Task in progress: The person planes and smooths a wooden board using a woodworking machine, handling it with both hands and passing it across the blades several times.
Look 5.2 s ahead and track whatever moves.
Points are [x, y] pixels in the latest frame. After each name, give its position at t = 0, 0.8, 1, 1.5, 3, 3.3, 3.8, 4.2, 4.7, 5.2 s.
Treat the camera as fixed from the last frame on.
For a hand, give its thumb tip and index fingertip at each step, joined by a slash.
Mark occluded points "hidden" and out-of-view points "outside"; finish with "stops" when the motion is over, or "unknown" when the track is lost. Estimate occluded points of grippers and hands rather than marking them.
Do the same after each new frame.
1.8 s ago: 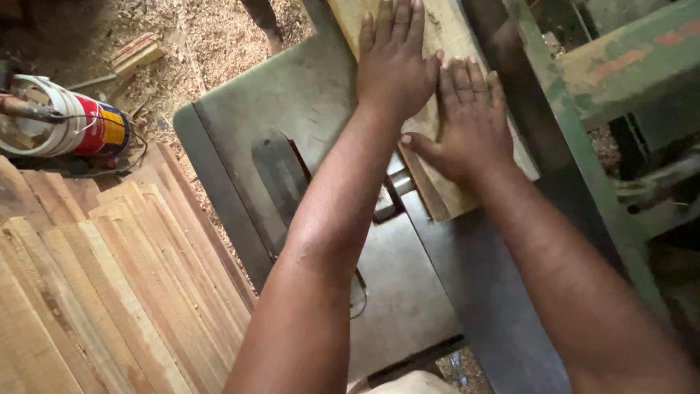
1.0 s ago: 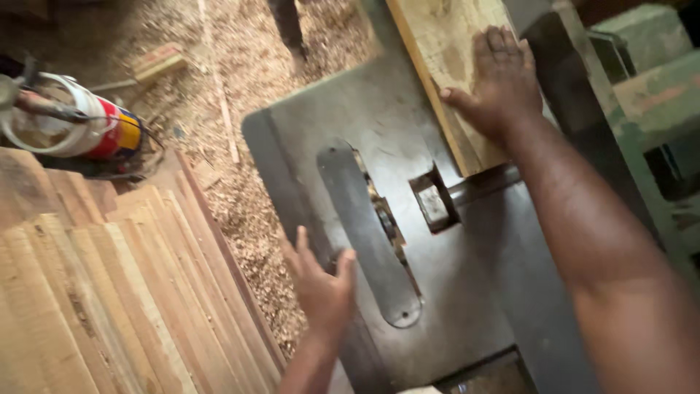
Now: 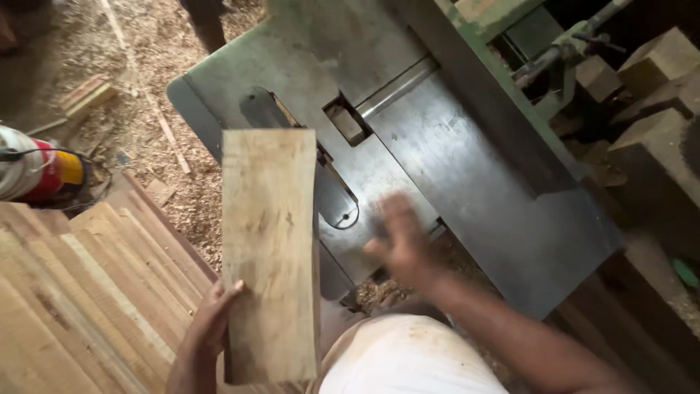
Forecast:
short wooden board: [271, 254] [355, 234] [394, 262] [401, 273] [396, 271] [410, 275] [496, 208] [540, 142] [527, 122] [487, 69]
left hand: [241, 284]/[247, 277] [389, 320]/[364, 281] [382, 304]/[392, 281] [408, 309]/[405, 301] [404, 302]/[402, 296] [416, 304]/[407, 294] [528, 228]/[500, 211] [577, 139]/[500, 120] [571, 119]/[493, 99] [526, 63]/[454, 50]
right hand: [368, 247]/[384, 202] [450, 294]/[434, 241] [465, 304]/[441, 281] [497, 344]/[505, 296] [467, 292]/[473, 247] [481, 325]/[483, 270] [579, 289]/[585, 250] [602, 220]/[621, 186] [583, 212]/[597, 163] [545, 160]/[556, 107]

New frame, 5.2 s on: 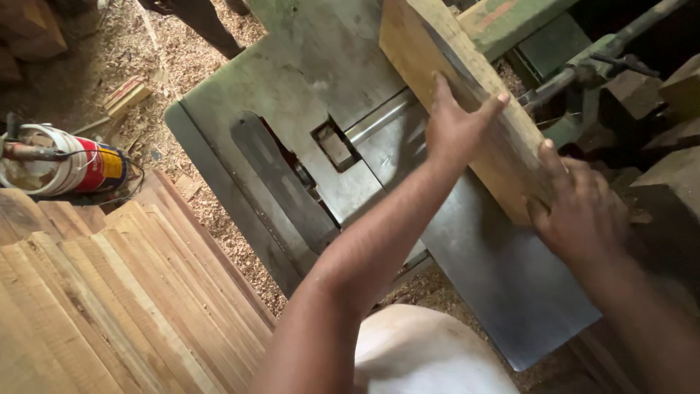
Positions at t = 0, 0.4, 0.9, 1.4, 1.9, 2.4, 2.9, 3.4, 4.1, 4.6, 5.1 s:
short wooden board: [465, 98] [448, 77] [408, 29] outside outside [285, 197] [287, 279] [309, 275] [317, 283] [312, 290] [312, 290]
black fence locking handle: [623, 63] [623, 63] [623, 63] [623, 63] [623, 63] [623, 63] [623, 63] [623, 63] [623, 63] [623, 63] [683, 56]
left hand: [507, 96]/[429, 73] [476, 54]/[407, 36] [405, 55]/[389, 19] [291, 226]/[257, 211] [307, 217]/[273, 202] [292, 263]/[256, 219] [284, 388]/[254, 327] [308, 348]/[288, 329] [401, 316]/[368, 270] [549, 241]/[537, 189] [557, 251]/[547, 198]
right hand: [531, 206]/[547, 146] [503, 168]/[517, 102] [454, 95]/[463, 21] [417, 37]/outside [344, 61]/outside [344, 303]/[338, 242] [438, 284]/[441, 229] [479, 236]/[513, 197] [664, 287]/[665, 274] outside [683, 38]/[699, 30]

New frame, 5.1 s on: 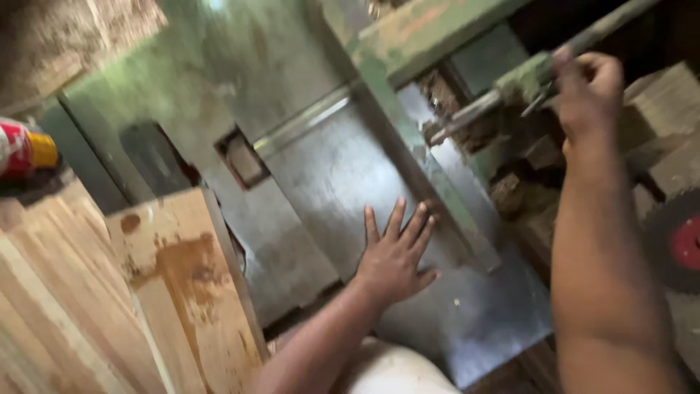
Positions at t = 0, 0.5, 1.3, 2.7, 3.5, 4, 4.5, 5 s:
short wooden board: [188, 301] [188, 301] [188, 301] [188, 301] [209, 301] [284, 283] [419, 204] [417, 181]
green metal jointer fence: [399, 137] [402, 130] [425, 129] [381, 124] stops
black fence locking handle: [563, 74] [546, 91] [525, 74] stops
left hand: [436, 277]/[429, 221] [436, 277]/[429, 222] [436, 272]/[436, 205] [424, 378]/[443, 327] [201, 389]/[231, 368] [227, 359]/[226, 287] [428, 205]/[357, 168] [434, 179]/[371, 139]
right hand: [569, 54]/[590, 45] [541, 119]/[549, 86] [518, 160]/[563, 123] [501, 192]/[512, 183] outside/[272, 362] [370, 386]/[382, 335] [487, 313]/[517, 268] [487, 302]/[501, 247]

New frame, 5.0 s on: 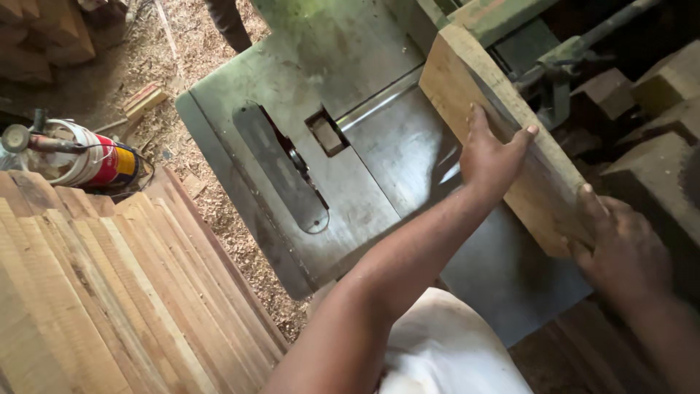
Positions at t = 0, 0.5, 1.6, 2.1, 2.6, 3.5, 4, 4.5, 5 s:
short wooden board: [505, 142] [485, 111] [450, 63] [434, 45] [412, 31] [299, 56] [273, 175] [355, 229] [444, 232]
left hand: [534, 128]/[470, 105] [507, 91]/[447, 73] [457, 23]/[405, 14] outside outside [226, 204]/[213, 185] [220, 223]/[199, 186] [354, 256]/[326, 215] [480, 259]/[480, 213]
right hand: [573, 245]/[588, 190] [542, 204]/[555, 151] [496, 132]/[501, 74] [463, 91]/[467, 28] [421, 46]/outside [307, 125]/[304, 60] [362, 225]/[386, 184] [507, 268]/[558, 245] [461, 337]/[485, 295]

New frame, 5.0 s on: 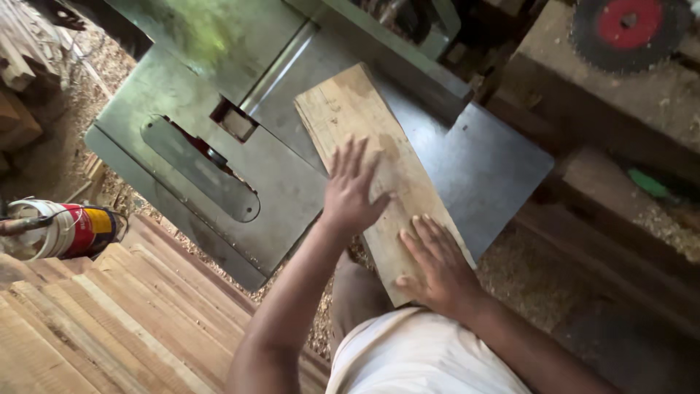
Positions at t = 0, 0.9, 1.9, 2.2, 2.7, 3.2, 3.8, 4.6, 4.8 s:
short wooden board: [383, 186] [380, 119] [345, 88] [332, 76] [312, 58] [296, 42] [272, 25] [248, 22] [228, 17]
left hand: [392, 192]/[373, 149] [402, 114]/[356, 82] [362, 72]/[316, 43] [350, 62]/[305, 36] [327, 44]/[284, 19] [310, 29]/[267, 4] [283, 14]/outside [175, 1]/outside [140, 135]/[114, 131]
right hand: [403, 273]/[415, 226] [413, 195]/[422, 136] [371, 149]/[379, 91] [360, 137]/[367, 82] [336, 117]/[343, 63] [318, 102]/[326, 47] [289, 81]/[296, 28] [253, 53]/[257, 3] [236, 41]/outside

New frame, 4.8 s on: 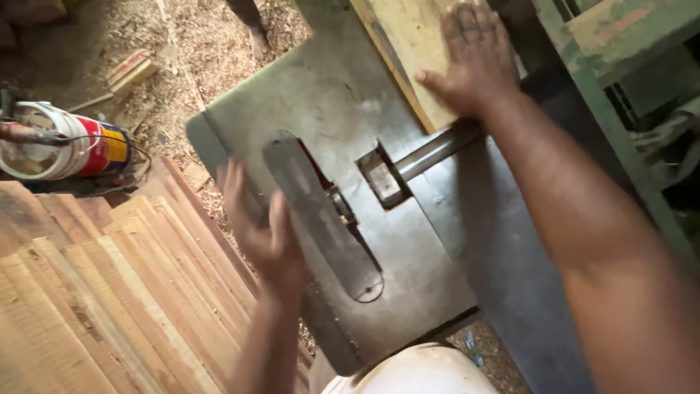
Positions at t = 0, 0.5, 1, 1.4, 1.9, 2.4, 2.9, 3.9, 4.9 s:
short wooden board: [421, 38] [316, 59] [312, 281] [367, 308] [393, 325] [403, 332] [395, 343] [362, 320] [360, 326]
left hand: [286, 200]/[248, 176] [325, 273]/[271, 260] [289, 382]/[300, 343] outside outside outside outside outside outside/[355, 323]
right hand: [419, 76]/[451, 10] [293, 122]/[318, 68] [322, 389]/[317, 330] outside/[400, 349] outside/[433, 357] outside/[445, 367] outside/[445, 388] [480, 281]/[511, 229] outside

